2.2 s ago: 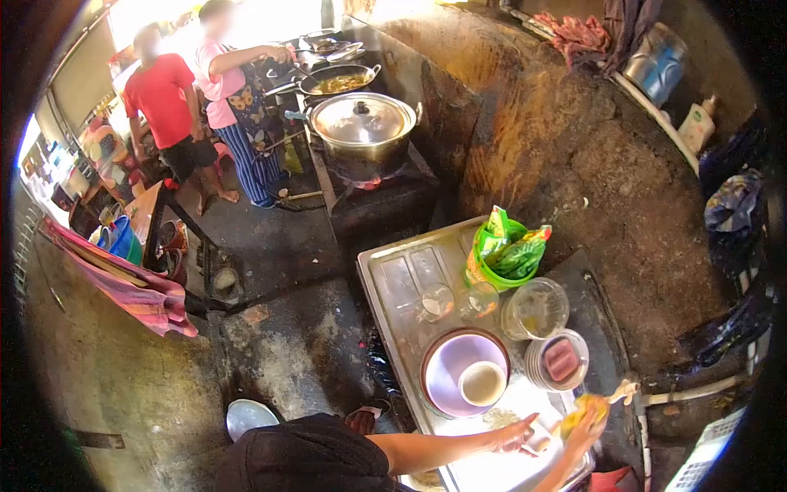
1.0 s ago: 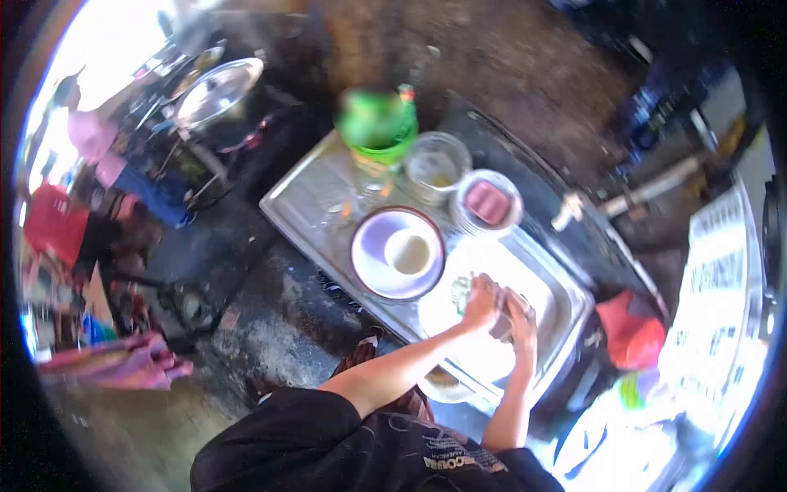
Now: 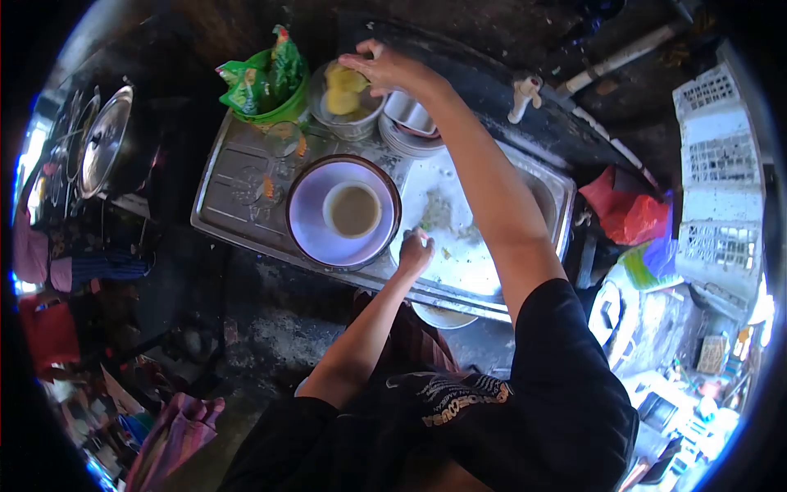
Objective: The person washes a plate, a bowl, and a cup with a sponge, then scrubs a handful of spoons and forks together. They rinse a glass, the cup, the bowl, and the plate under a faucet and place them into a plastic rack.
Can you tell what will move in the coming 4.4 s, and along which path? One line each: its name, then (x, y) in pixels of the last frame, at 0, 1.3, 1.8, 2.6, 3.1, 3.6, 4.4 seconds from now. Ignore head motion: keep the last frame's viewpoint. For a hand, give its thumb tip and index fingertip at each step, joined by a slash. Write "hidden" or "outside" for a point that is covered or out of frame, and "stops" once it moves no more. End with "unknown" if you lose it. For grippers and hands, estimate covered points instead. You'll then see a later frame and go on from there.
yellow sponge: (346, 84) (338, 102) stops
bunch of metal spoons and forks: hidden (476, 236) (479, 246) (492, 239) (483, 236) (458, 217) (452, 204)
left hand: (431, 240)/(423, 236) (443, 226)/(440, 219) (476, 229)/(477, 235) (486, 225)/(487, 218) (487, 248)/(482, 246) (463, 231)/(459, 230) (463, 211)/(456, 207)
right hand: (359, 59)/(366, 56) (476, 242)/(471, 240) (485, 245)/(478, 246) (491, 255)/(493, 258) (503, 239)/(497, 239) (492, 189)/(507, 184) (485, 201)/(480, 203)

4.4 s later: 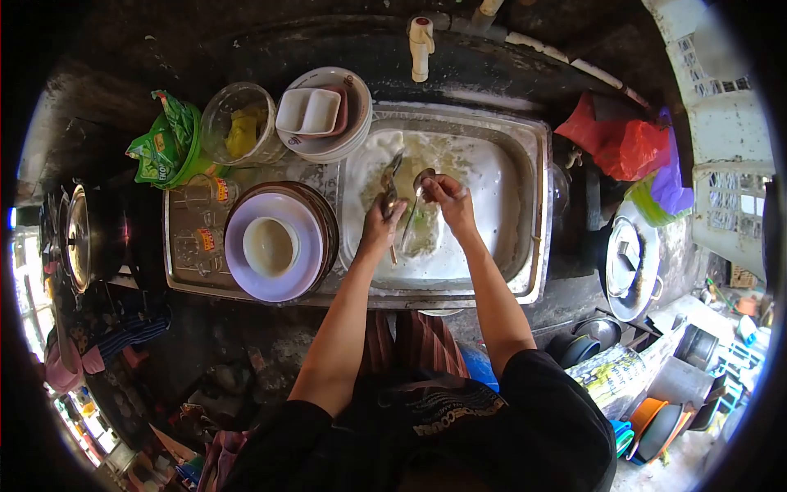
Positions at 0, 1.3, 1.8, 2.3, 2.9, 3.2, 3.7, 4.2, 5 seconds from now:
yellow sponge: (242, 130) (242, 130) (242, 130) (242, 130) (242, 130) (242, 130) (242, 130) (242, 130) (228, 124)
bunch of metal spoons and forks: (390, 197) (398, 209) (376, 207) (389, 184) (379, 197) (387, 203) (377, 206) (403, 231) (379, 220)
left hand: (404, 202)/(397, 198) (413, 220)/(406, 215) (403, 206)/(400, 211) (409, 188)/(405, 192) (396, 204)/(391, 210) (399, 209)/(399, 218) (396, 208)/(396, 206) (419, 227)/(421, 238) (391, 238)/(388, 211)
right hand: (427, 183)/(424, 185) (436, 187)/(431, 184) (462, 180)/(461, 177) (443, 200)/(459, 187) (450, 244)/(449, 219) (442, 255)/(449, 245) (411, 220)/(410, 219) (214, 126)/(225, 116) (215, 126)/(218, 114)

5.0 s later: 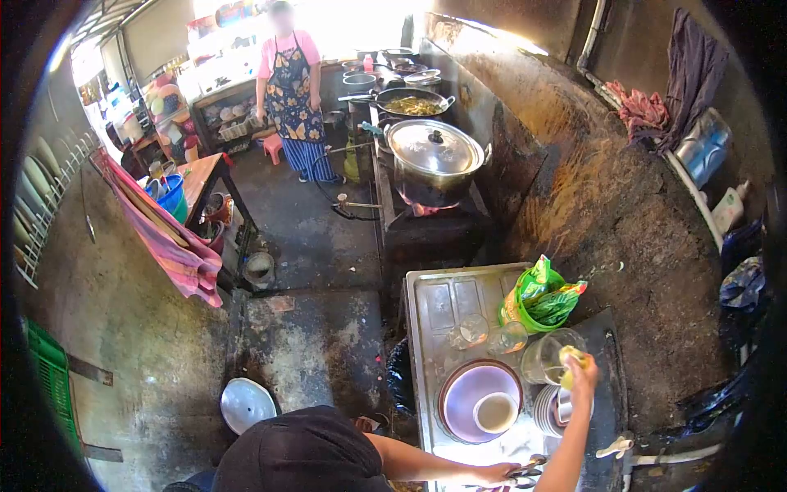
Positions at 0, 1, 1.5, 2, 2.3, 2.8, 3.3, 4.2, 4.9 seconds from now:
yellow sponge: (571, 363) (565, 474) (564, 476) (562, 478) (562, 471) (564, 466) (551, 471) (562, 481) (558, 473)
bunch of metal spoons and forks: (523, 471) (548, 481) (539, 478) (528, 483) (529, 487) (527, 484) (517, 482) (522, 489) (526, 483)
left hand: (517, 482)/(527, 473) (534, 491)/(549, 483) outside/(542, 485) (511, 489)/(519, 488) (518, 491)/outside (520, 488)/(523, 489) (531, 485)/(526, 485) outside (515, 486)/(528, 481)
right hand: (573, 359)/(577, 355) (570, 475)/(561, 472) (548, 476)/(544, 479) (567, 479)/(561, 472) (569, 477)/(571, 473) (573, 473)/(570, 471) (554, 466)/(560, 467) (564, 481)/(573, 480) (560, 472)/(576, 470)

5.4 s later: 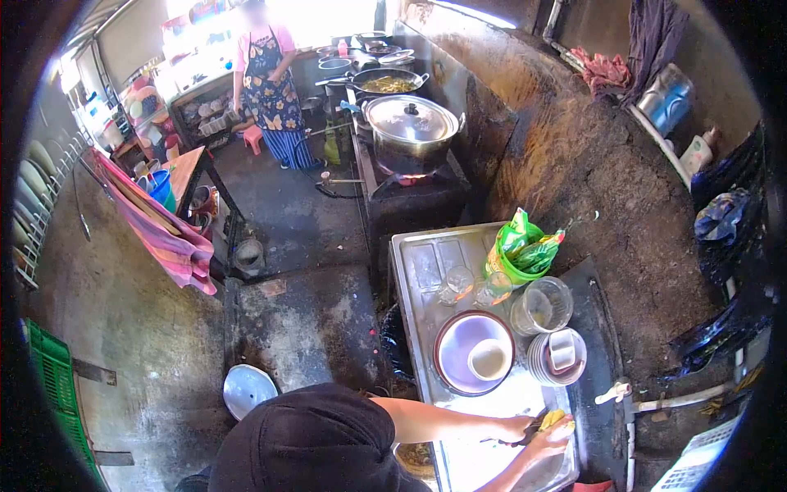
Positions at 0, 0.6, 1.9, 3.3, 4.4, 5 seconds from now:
yellow sponge: (555, 421) (542, 431) (533, 303) stops
bunch of metal spoons and forks: (526, 433) (527, 440) (545, 417) (542, 410) (559, 413) (564, 413)
cream plastic faucet with lever handle: (620, 391) (620, 391) (632, 380) (621, 388) stops
left hand: (523, 437)/(535, 433) (520, 452)/(533, 443) (545, 425)/(547, 424) (550, 413)/(549, 416) (566, 411)/(569, 409) (573, 406)/(575, 410)
right hand: (552, 420)/(570, 419) (562, 425)/(549, 425) (625, 366)/(629, 362) (598, 381)/(595, 378) (584, 412)/(578, 415) (581, 411)/(584, 410)

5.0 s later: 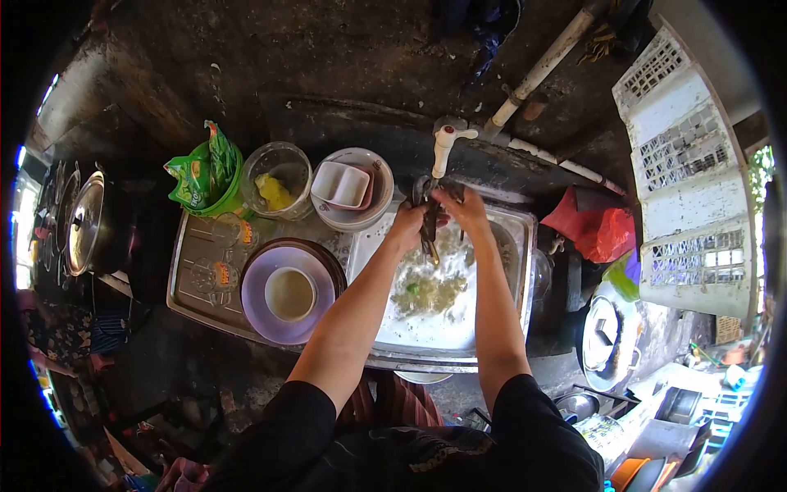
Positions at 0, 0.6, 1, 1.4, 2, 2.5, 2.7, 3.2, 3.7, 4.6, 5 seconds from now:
bunch of metal spoons and forks: (429, 216) (422, 220) (423, 220) (429, 206) (429, 227) (435, 217) (445, 201) (446, 201) (422, 199) (415, 210) (411, 212)
clear glass mug with orange label: (213, 278) (213, 278) (213, 278) (213, 278) (213, 278) (213, 278) (213, 278) (213, 278) (213, 278) (213, 278) (186, 277)
left hand: (429, 201)/(437, 200) (422, 205)/(428, 209) (422, 205)/(426, 212) (422, 219)/(417, 217) (430, 225)/(432, 225) (439, 194)/(444, 198) (448, 188)/(437, 176) (428, 207)/(425, 213) (416, 231)/(404, 230) (198, 287)/(216, 293) (151, 299)/(164, 294)
right hand: (441, 195)/(446, 188) (434, 192)/(432, 195) (432, 195)/(432, 197) (438, 187)/(429, 188) (432, 201)/(428, 200) (442, 187)/(432, 190) (454, 178)/(442, 179) (453, 178)/(448, 181) (418, 187)/(417, 190) (405, 180)/(409, 189) (409, 173)/(402, 185)

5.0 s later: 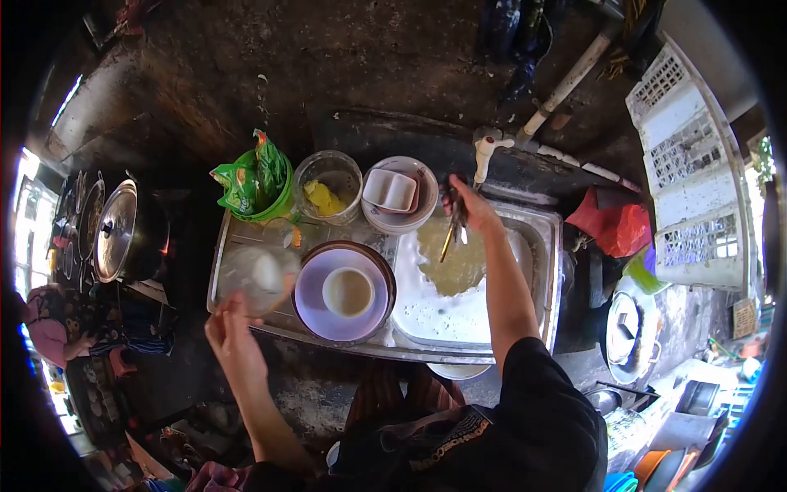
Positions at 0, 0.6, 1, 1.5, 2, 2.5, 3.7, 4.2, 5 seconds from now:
bunch of metal spoons and forks: (455, 214) (568, 278) hidden hidden hidden hidden hidden hidden hidden
clear glass mug with orange label: (256, 277) (464, 223) (466, 195) (468, 215) (469, 222) (468, 223) (461, 199) (465, 197) (470, 194)
left hand: (225, 298)/(236, 293) (478, 215)/(483, 218) (475, 195)/(480, 200) (467, 199)/(470, 209) (470, 204)/(468, 217) (434, 222)/(429, 216) (273, 243)/(277, 256) stops
right hand: (452, 178)/(446, 190) (571, 281)/(572, 272) unknown

